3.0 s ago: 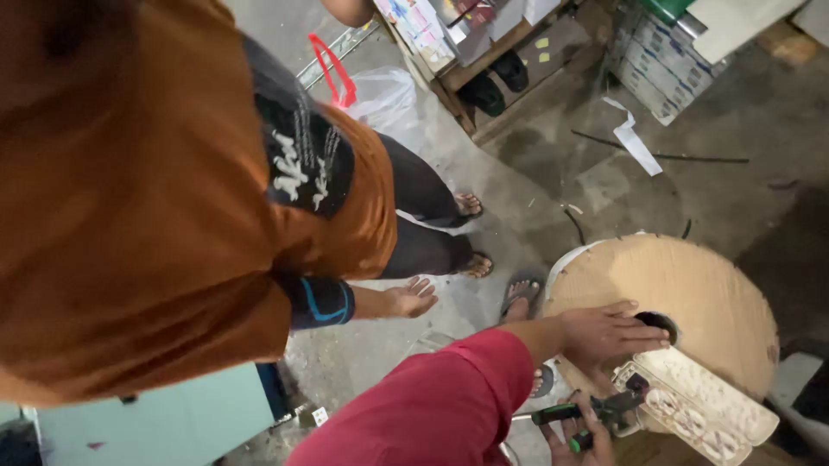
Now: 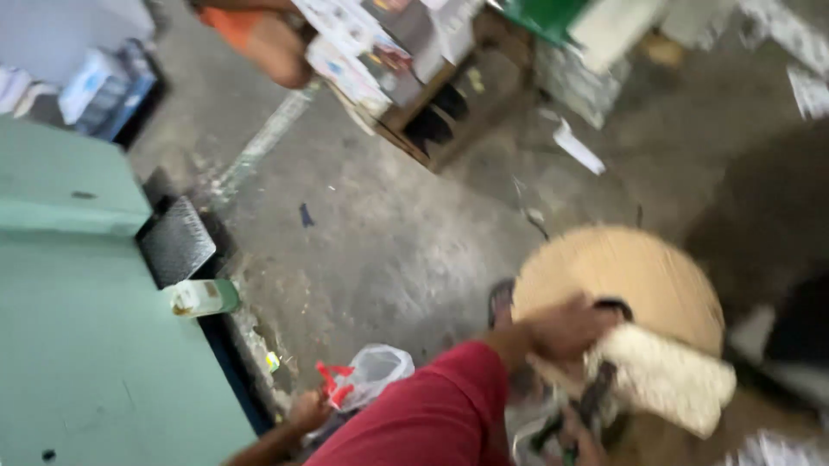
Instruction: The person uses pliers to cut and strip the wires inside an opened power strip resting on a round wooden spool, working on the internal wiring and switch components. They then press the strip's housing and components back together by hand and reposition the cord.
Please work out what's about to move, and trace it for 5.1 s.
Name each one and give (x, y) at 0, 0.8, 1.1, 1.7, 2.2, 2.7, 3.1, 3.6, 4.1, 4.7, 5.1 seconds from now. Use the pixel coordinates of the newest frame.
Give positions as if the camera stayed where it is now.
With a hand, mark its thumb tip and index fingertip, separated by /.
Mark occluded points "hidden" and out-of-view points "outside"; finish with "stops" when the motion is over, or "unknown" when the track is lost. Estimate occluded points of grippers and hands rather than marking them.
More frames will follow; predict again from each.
green and black pliers: (580, 409) (581, 338) (583, 329) (586, 322) (585, 321) (589, 328) (589, 329) (589, 324) stops
opened cream power strip: (663, 377) (668, 303) stops
left hand: (587, 356)/(619, 315) (591, 305)/(640, 252) (594, 306)/(643, 254) (596, 307)/(644, 255) (597, 307)/(641, 256) (590, 302)/(626, 279) stops
right hand: (571, 409)/(557, 389) (567, 360)/(564, 338) (570, 346)/(566, 324) (574, 341)/(568, 321) (573, 342)/(568, 322) (579, 349)/(572, 331) (577, 347)/(570, 330) (579, 345)/(574, 327) (580, 343)/(570, 328) stops

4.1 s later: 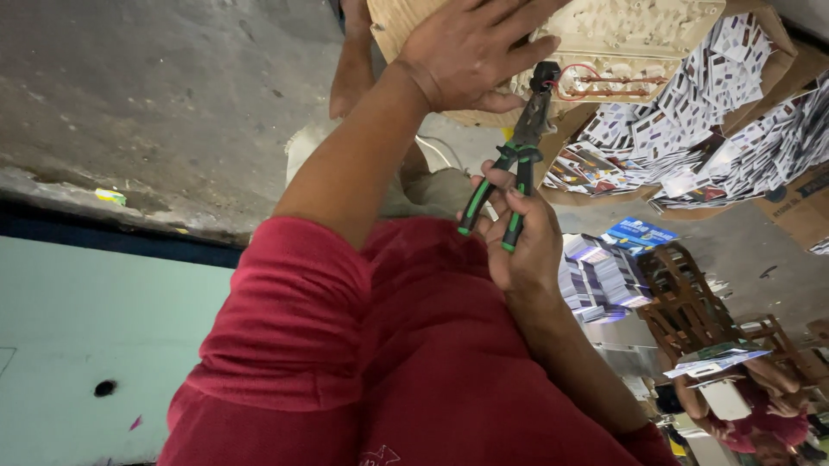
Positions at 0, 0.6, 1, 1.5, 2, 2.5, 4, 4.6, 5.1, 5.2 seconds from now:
green and black pliers: (517, 157) (521, 156) (521, 154) (510, 157) (500, 149) (498, 146) (496, 159) (505, 163) stops
opened cream power strip: (615, 52) (616, 52) (613, 51) (612, 52) (609, 41) (608, 34) (598, 80) (591, 91) stops
left hand: (503, 103)/(538, 41) (507, 99)/(537, 40) (502, 101)/(533, 43) (503, 101)/(539, 39) (501, 96)/(536, 30) (509, 92)/(538, 20) (507, 100)/(546, 37) stops
right hand: (519, 197)/(496, 174) (526, 194)/(500, 177) (527, 195)/(501, 180) (485, 201)/(487, 180) (471, 192)/(480, 175) (471, 189)/(472, 178) (459, 196)/(469, 171) (487, 204)/(485, 171) (495, 205)/(486, 177) (497, 204)/(487, 176)

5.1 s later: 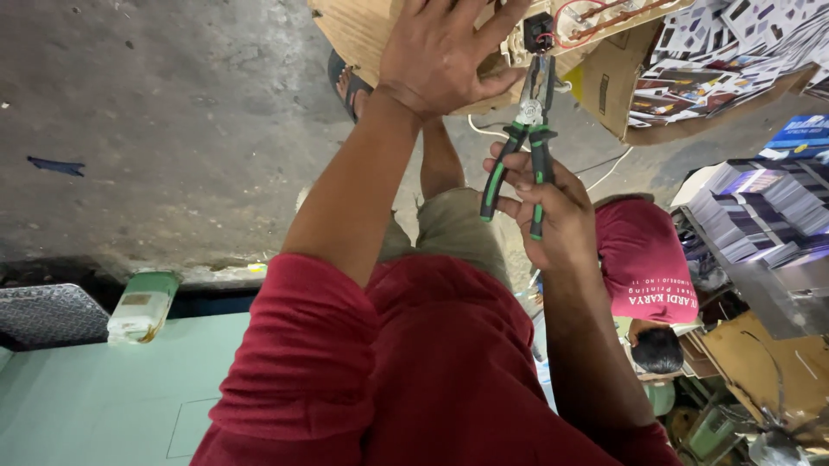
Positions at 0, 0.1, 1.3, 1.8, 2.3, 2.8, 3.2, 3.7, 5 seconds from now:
green and black pliers: (528, 137) (527, 136) (530, 132) (543, 130) (533, 130) (544, 128) stops
opened cream power strip: (598, 14) (596, 15) (595, 9) (598, 4) outside outside stops
left hand: (506, 71)/outside (508, 72)/outside (512, 69)/outside (506, 69)/outside (507, 72)/outside (507, 68)/outside (507, 69)/outside (494, 65)/(520, 17) (494, 67)/(518, 18)
right hand: (528, 187)/(510, 161) (530, 185)/(511, 160) (553, 179)/(523, 163) (574, 170)/(542, 158) (557, 175)/(529, 164) (573, 169)/(549, 167) (573, 170)/(544, 163) (575, 166)/(541, 157) (573, 162)/(552, 165)

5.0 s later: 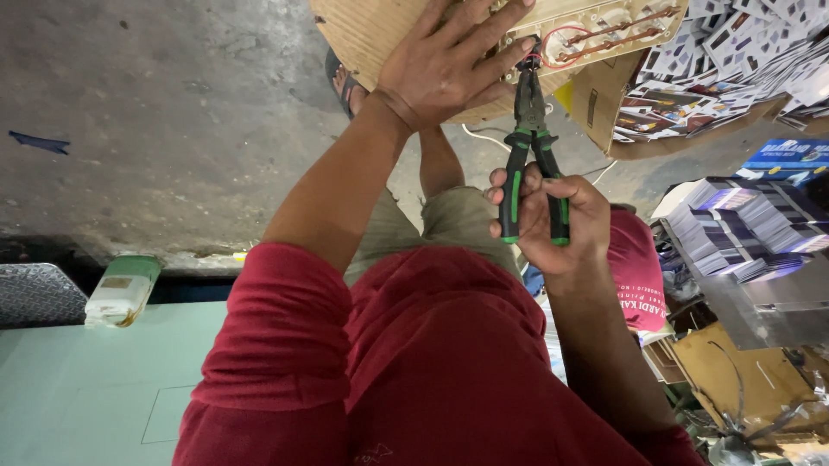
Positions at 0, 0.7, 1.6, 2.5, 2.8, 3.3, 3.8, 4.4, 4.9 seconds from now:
green and black pliers: (530, 146) (534, 146) (531, 146) (543, 147) (545, 148) (541, 149) (546, 147) (557, 143) (544, 149)
right hand: (557, 185)/(537, 186) (561, 189)/(530, 181) (561, 185)/(535, 185) (582, 179)/(557, 180) (579, 178)/(559, 183) (580, 178)/(550, 179) (590, 175)/(561, 177) (602, 169)/(574, 172) (573, 175)/(542, 176)

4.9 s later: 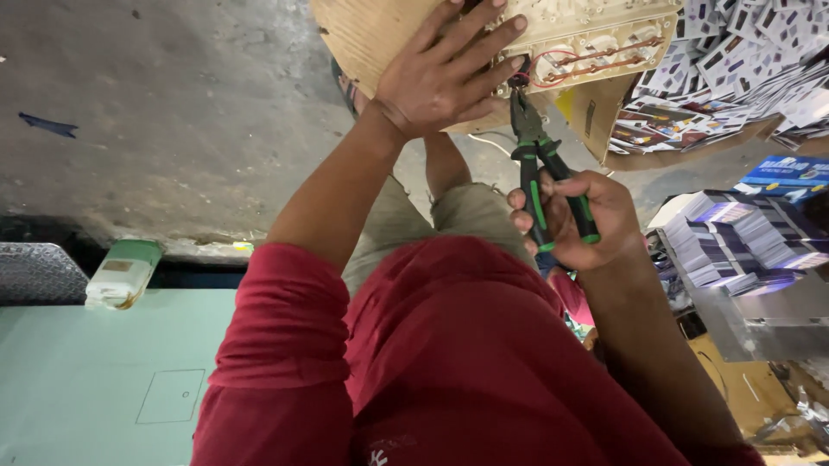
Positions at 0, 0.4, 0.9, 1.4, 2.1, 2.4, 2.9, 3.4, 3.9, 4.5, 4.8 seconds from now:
green and black pliers: (539, 158) (532, 157) (553, 144) (563, 133) (569, 131) (577, 127) (558, 137) (550, 137) (557, 150) (581, 139) (556, 142)
opened cream power strip: (586, 36) (583, 34) (581, 27) (578, 28) (578, 29) (578, 25) (573, 26) (565, 28) (563, 26) (555, 18) (538, 34)
left hand: (482, 105)/(501, 61) (481, 99)/(503, 58) (483, 100)/(507, 49) (485, 106)/(503, 57) (478, 106)/(502, 63) (482, 104)/(500, 60) (482, 102)/(499, 58) (483, 105)/(498, 57) (483, 107)/(501, 59) (481, 119)/(488, 55) (502, 119)/(471, 40)
right hand: (566, 184)/(536, 184) (563, 193)/(531, 191) (607, 172)/(568, 181) (624, 155)/(586, 166) (623, 154)/(587, 165) (629, 151)/(607, 159) (609, 161)/(561, 153) (592, 165)/(562, 166) (593, 192)/(562, 180) (606, 186)/(584, 173) (583, 178)/(562, 171)

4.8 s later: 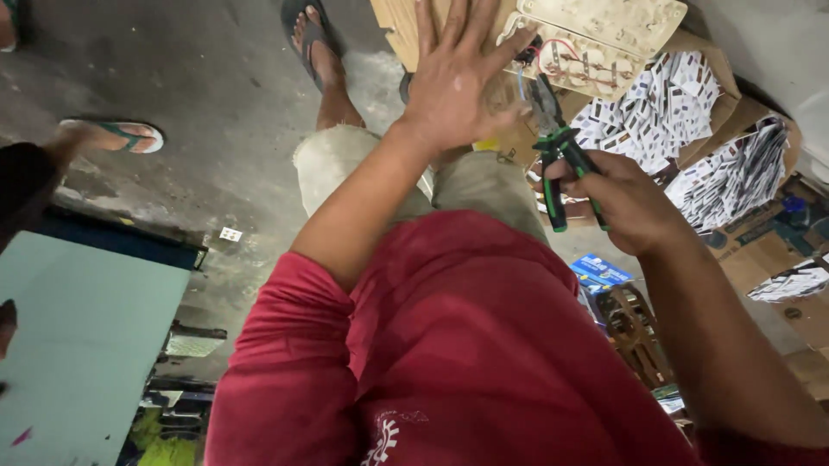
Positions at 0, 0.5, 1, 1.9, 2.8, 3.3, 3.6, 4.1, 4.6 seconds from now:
green and black pliers: (558, 146) (562, 138) (558, 134) (563, 118) (564, 98) stops
opened cream power strip: (589, 41) (589, 38) (586, 46) (567, 46) (562, 38) (562, 33) (567, 44) (559, 49) (565, 40)
left hand: (524, 108)/(531, 23) (521, 106)/(530, 22) (508, 105)/(532, 22) (505, 102)/(530, 22) (506, 98)/(523, 23) (503, 107)/(523, 27) (491, 90)/(526, 37) (483, 114)/(529, 41) (493, 133)/(531, 33)
right hand: (573, 182)/(553, 174) (582, 176)/(556, 167) (595, 169)/(561, 158) (606, 146)/(571, 143) (609, 111)/(579, 131) (597, 105)/(573, 130) (599, 119)/(571, 136) (604, 109)/(568, 140) (596, 106)/(561, 134)

